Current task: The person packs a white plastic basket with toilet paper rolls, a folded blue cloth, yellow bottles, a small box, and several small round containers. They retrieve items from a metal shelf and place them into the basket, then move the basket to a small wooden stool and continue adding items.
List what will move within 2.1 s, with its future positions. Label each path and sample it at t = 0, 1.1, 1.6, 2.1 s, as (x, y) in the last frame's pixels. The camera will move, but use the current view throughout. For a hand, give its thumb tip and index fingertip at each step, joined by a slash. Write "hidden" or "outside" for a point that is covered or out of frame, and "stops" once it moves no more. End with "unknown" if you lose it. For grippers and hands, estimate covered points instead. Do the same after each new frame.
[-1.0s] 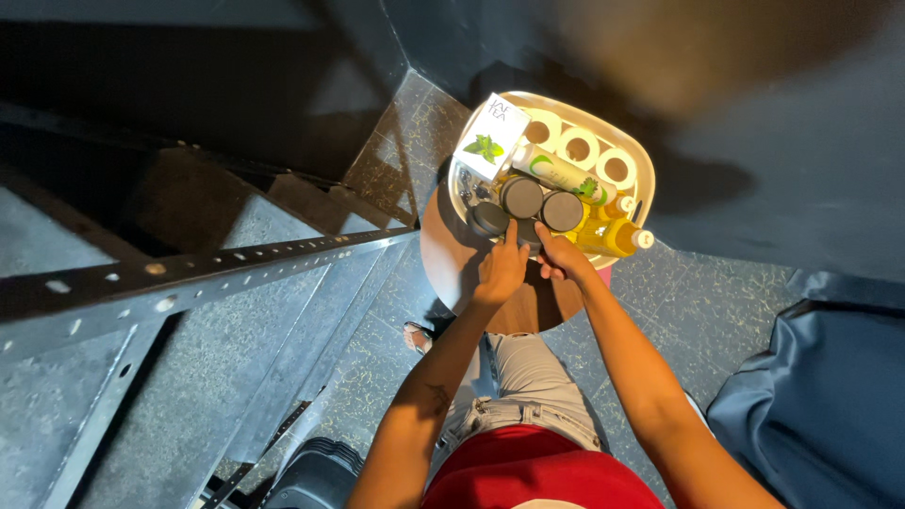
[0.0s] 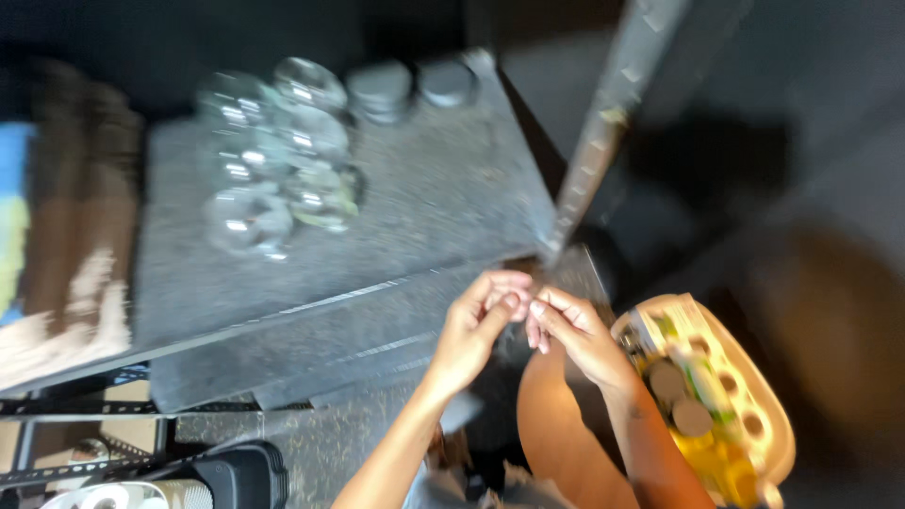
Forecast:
stack of dark grey round containers: (445, 82) (423, 85) (436, 117) (510, 290)
left hand: (516, 304)/(528, 283) (430, 121)/(409, 95) (439, 137)/(412, 116) (489, 290)/(498, 264)
right hand: (536, 311)/(530, 330) (435, 67)/(446, 55) (442, 123)/(465, 96) (514, 296)/(521, 263)

